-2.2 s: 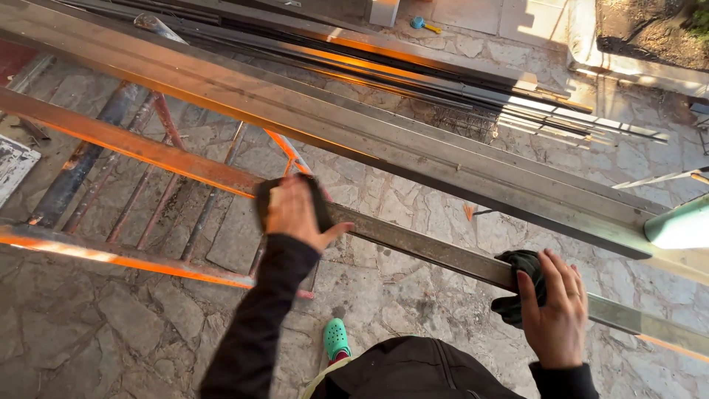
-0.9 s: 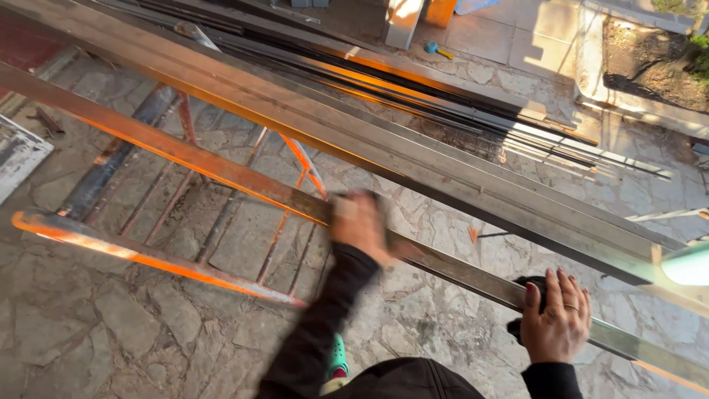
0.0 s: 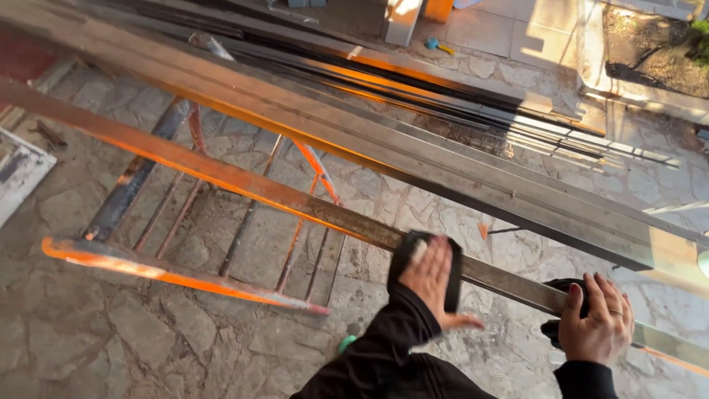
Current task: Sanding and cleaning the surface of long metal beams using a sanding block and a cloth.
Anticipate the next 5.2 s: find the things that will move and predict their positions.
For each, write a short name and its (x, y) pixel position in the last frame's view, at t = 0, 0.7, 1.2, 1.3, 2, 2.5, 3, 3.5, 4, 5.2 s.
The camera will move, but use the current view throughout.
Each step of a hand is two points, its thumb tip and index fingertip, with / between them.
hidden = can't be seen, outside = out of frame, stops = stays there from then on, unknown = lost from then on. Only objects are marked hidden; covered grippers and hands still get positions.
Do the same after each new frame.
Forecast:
dark sanding pad: (425, 270) (349, 226) (438, 270) (433, 270) (445, 262) (458, 275) (385, 258) (300, 216) (369, 236) (391, 259)
dark green cloth: (567, 308) (577, 311) (579, 309) (579, 310) (588, 309) (583, 312) (565, 309) (566, 306) (567, 308) (573, 311)
left hand: (481, 328)/(450, 247) (407, 255)/(357, 198) (498, 331)/(464, 251) (487, 327)/(455, 252) (511, 314)/(464, 242) (525, 336)/(484, 255) (434, 317)/(414, 241) (359, 253)/(320, 189) (432, 290)/(394, 213) (446, 312)/(414, 237)
right hand: (577, 287)/(588, 277) (587, 294)/(593, 281) (585, 293)/(591, 282) (585, 295)/(591, 284) (584, 298)/(591, 288) (587, 300)/(591, 289) (585, 295)/(585, 287) (600, 289)/(595, 286) (602, 293)/(591, 288) (592, 298)/(589, 292)

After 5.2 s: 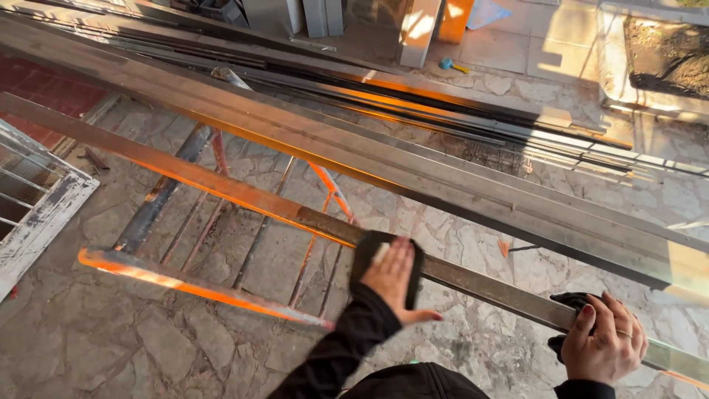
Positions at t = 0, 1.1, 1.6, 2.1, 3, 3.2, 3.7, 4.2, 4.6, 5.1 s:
dark sanding pad: (387, 267) (381, 250) (369, 269) (325, 231) (355, 259) (311, 219) (347, 227) (353, 247) (342, 253) (303, 221)
left hand: (440, 318)/(411, 246) (437, 300)/(403, 226) (423, 323)/(393, 247) (389, 262)/(337, 206) (410, 314)/(375, 232) (366, 252)/(327, 193) (404, 258)/(364, 201) (403, 291)/(373, 221) (394, 293)/(357, 225) (353, 254)/(307, 201)

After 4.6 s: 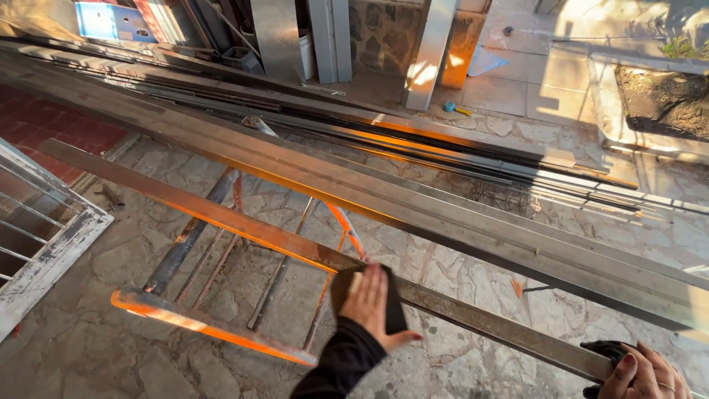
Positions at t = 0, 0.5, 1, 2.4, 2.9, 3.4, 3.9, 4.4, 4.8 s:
dark sanding pad: (367, 297) (326, 264) (354, 277) (342, 270) (371, 275) (457, 319) (447, 312) (386, 293) (388, 298)
dark green cloth: (607, 361) (605, 360) (603, 363) hidden hidden (619, 359) (620, 368) (615, 369) (607, 365)
left hand: (420, 339)/(382, 270) (377, 298)/(330, 245) (413, 312)/(365, 250) (393, 296)/(352, 243) (432, 296)/(381, 245) (515, 368)/(474, 295) (512, 353)/(457, 282) (445, 322)/(395, 263) (448, 342)/(401, 271)

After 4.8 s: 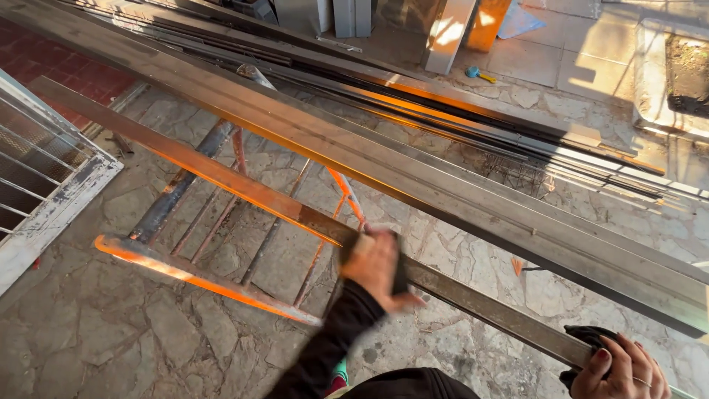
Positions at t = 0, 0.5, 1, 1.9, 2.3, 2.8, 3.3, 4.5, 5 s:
dark sanding pad: (372, 260) (300, 224) (332, 242) (302, 232) (318, 244) (302, 230) (339, 253) (313, 230) (291, 223)
left hand: (427, 309)/(390, 235) (347, 253)/(312, 200) (385, 287)/(351, 219) (345, 266)/(304, 209) (369, 283)/(333, 223) (348, 257)/(301, 208) (391, 299)/(349, 231) (363, 265)/(325, 207) (341, 249)/(298, 201)

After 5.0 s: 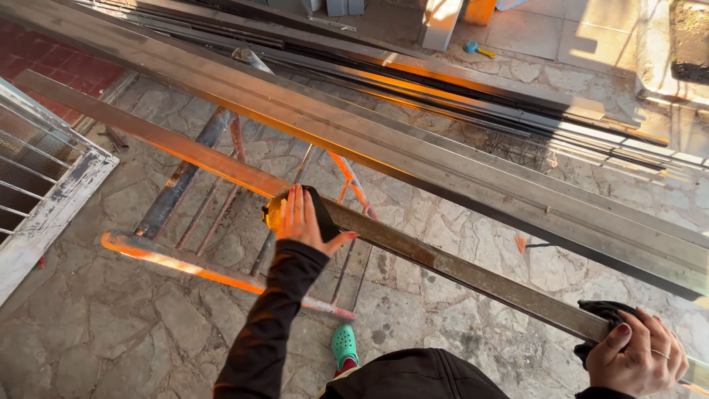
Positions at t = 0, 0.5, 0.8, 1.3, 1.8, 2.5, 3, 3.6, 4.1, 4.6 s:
dark sanding pad: (299, 214) (335, 229) (289, 207) (365, 241) (360, 243) (373, 256) (351, 246) (323, 222) (341, 224) (403, 241)
left hand: (352, 238)/(305, 191) (399, 270)/(353, 204) (350, 225)/(297, 187) (425, 282)/(387, 212) (416, 287)/(385, 219) (435, 305)/(400, 232) (407, 290)/(374, 222) (386, 246)/(336, 198) (419, 255)/(378, 205) (482, 275)/(430, 215)
right hand: (630, 324)/(622, 315) (627, 324)/(620, 316) (628, 323)/(620, 316) (627, 323)/(621, 318) (628, 324)/(622, 316) (628, 324)/(620, 313) (623, 326)/(620, 319) (628, 323)/(619, 315) (623, 324)/(616, 315) (615, 329)/(615, 315)

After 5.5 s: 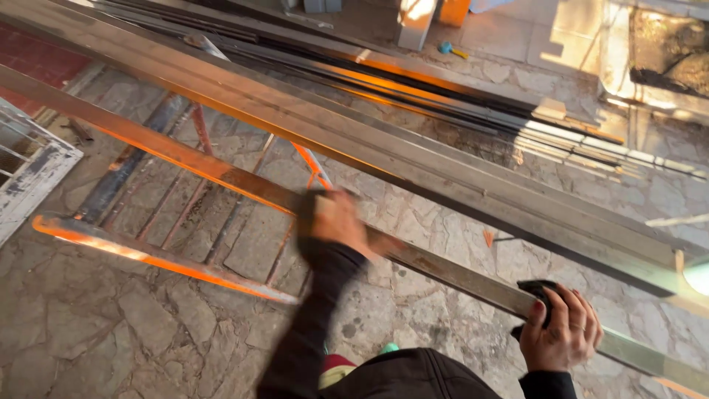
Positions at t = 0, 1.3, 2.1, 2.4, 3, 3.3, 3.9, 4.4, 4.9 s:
dark sanding pad: (328, 222) (284, 211) (288, 220) (236, 191) (265, 219) (309, 230) (227, 193) (232, 198) (264, 200)
left hand: (398, 244)/(339, 191) (347, 237)/(307, 190) (360, 260)/(324, 199) (312, 212)/(260, 168) (319, 249)/(290, 192) (362, 290)/(349, 221) (294, 220)/(255, 172) (302, 223)/(257, 174) (335, 222)/(288, 176)

